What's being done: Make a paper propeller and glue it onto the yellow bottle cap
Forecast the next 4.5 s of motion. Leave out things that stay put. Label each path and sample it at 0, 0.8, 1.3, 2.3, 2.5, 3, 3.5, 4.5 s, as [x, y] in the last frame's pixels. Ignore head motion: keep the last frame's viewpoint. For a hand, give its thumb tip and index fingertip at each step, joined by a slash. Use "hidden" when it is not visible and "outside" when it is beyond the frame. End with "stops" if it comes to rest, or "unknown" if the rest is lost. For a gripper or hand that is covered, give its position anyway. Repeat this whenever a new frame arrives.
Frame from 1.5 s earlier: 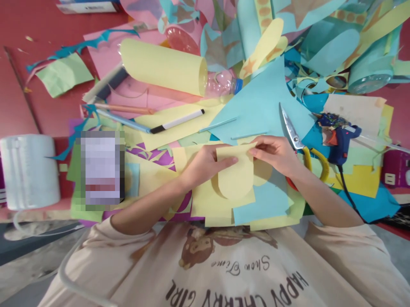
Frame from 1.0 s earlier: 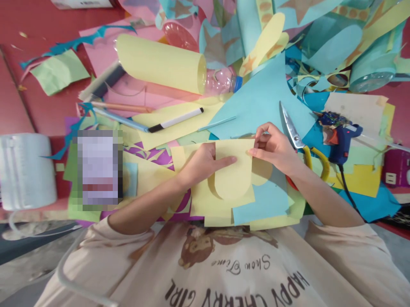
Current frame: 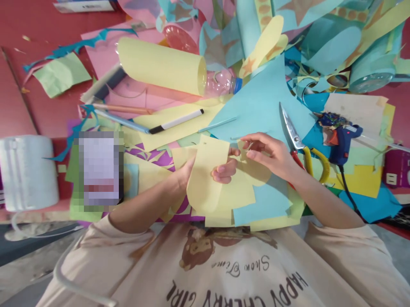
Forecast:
yellow rounded paper blade: [208, 175] [230, 157] [227, 161] [227, 160] [199, 156] [208, 163] [218, 175] [235, 163]
blue hot glue gun: [340, 137] [340, 137] [340, 137] [344, 133] [354, 132] [387, 135] [322, 152] [290, 157]
left hand: [231, 156]/[235, 159] [227, 145]/[228, 136] [225, 144]/[229, 139] [222, 145]/[222, 143] [206, 125]/[230, 135] [206, 127]/[239, 137] [224, 154]/[243, 139] [231, 146]/[240, 152]
right hand: [246, 153]/[239, 146] [276, 123]/[279, 149] [287, 129]/[286, 125] [330, 151]/[343, 147] [341, 150]/[349, 144] [359, 155]/[364, 144] [310, 163]/[304, 161] [269, 165]/[268, 172]

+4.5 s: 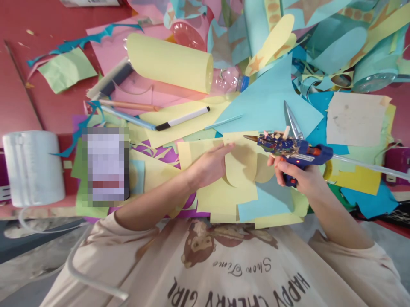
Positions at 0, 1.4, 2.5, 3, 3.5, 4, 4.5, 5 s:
blue hot glue gun: [298, 153] [272, 147] [282, 147] [288, 148] [295, 149] [301, 149] [301, 149] [345, 127]
right hand: [276, 161]/[273, 168] [255, 156]/[262, 168] [265, 155]/[269, 168] [270, 155]/[274, 166] [274, 155]/[278, 166] [279, 155]/[282, 165] [280, 154]/[282, 165] [339, 137]/[349, 141]

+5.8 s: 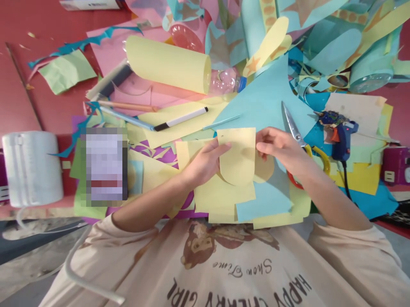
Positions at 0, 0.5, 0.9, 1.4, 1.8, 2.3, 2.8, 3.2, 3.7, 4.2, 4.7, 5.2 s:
yellow rounded paper blade: [238, 156] [246, 148] [243, 153] [242, 154] [242, 156] [242, 155] [242, 156] [243, 158] [240, 161] stops
thin light blue paper strip: [220, 123] [220, 123] [220, 120] [240, 123] [242, 131] [241, 131] [240, 132] [244, 136] [240, 141] [239, 142] [241, 139] [243, 138]
left hand: [232, 142]/[240, 138] [210, 119]/[214, 116] [208, 126]/[209, 124] [224, 126]/[225, 124] [230, 134]/[230, 133] [228, 134]/[228, 130] [229, 138]/[229, 117] [232, 144]/[235, 122] [242, 143]/[236, 141] [239, 145]/[238, 142] [242, 142]/[241, 135] [241, 142]/[241, 131]
right hand: [253, 145]/[255, 145] [255, 135]/[261, 138] [252, 139]/[256, 142] [249, 142]/[251, 144] [248, 144]/[251, 144] [249, 145]/[251, 144] [251, 140]/[251, 136] [254, 138]/[254, 138] [249, 145]/[249, 141] [247, 145]/[251, 145] [251, 143]/[252, 139] [251, 141]/[252, 141]

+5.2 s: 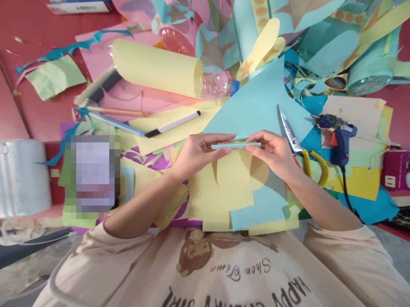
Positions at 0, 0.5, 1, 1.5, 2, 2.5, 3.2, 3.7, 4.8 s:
yellow rounded paper blade: [234, 168] [234, 167] [237, 170] [238, 189] [239, 189] [238, 189] [239, 189] [237, 188] [235, 172]
thin light blue paper strip: [236, 145] [236, 143] [237, 146] [238, 161] [237, 161] [238, 160] [238, 160] [238, 161] [232, 148]
left hand: [234, 149]/[235, 137] [228, 146]/[226, 119] [228, 149]/[222, 120] [232, 184]/[239, 169] [233, 185]/[238, 170] [234, 186]/[239, 169] [234, 185]/[237, 169] [229, 181]/[236, 170] [227, 151]/[226, 150]
right hand: [245, 148]/[246, 147] [244, 147]/[247, 135] [257, 146]/[251, 148] [252, 163]/[247, 164] [251, 177]/[241, 167] [251, 178]/[238, 166] [256, 174]/[245, 168] [257, 159]/[255, 157] [240, 150]/[238, 147]

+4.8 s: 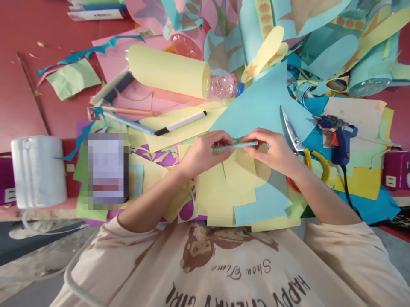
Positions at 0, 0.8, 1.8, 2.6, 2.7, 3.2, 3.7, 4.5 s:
yellow rounded paper blade: [239, 169] [226, 134] [185, 136] [192, 126] stops
yellow rounded paper blade: [262, 171] [256, 163] [182, 154] [178, 147] stops
thin light blue paper strip: [236, 146] [214, 116] [179, 115] [174, 110] stops
large light blue paper sheet: [265, 111] [265, 111] [265, 111] [265, 111] [265, 111] [264, 117] [233, 177] [239, 175]
left hand: [231, 149]/[230, 148] [203, 127]/[205, 121] [174, 119]/[180, 109] [171, 101]/[171, 94] [180, 102]/[189, 107] [220, 119]/[226, 107] [202, 134]/[202, 116] [241, 194]/[251, 172]
right hand: [244, 148]/[242, 145] [255, 139]/[249, 132] [252, 138]/[246, 135] [268, 141]/[265, 133] [284, 143]/[284, 133] [304, 152]/[299, 143] [314, 152]/[309, 149] [251, 144]/[241, 131]

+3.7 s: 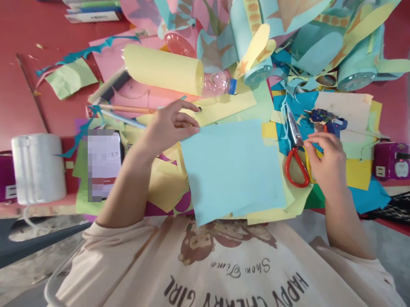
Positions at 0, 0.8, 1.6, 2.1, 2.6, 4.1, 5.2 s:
large light blue paper sheet: [227, 170] [235, 169] [237, 175] stops
left hand: [197, 129]/[197, 112] [237, 187]/[246, 167] [232, 183]/[240, 159] [234, 184]/[239, 160] [234, 184]/[239, 161] [239, 183]/[234, 153] [237, 179]/[237, 150]
right hand: [306, 144]/[301, 143] [246, 139]/[236, 127] [253, 167]/[238, 152] [248, 170]/[235, 158] [247, 170]/[238, 157] stops

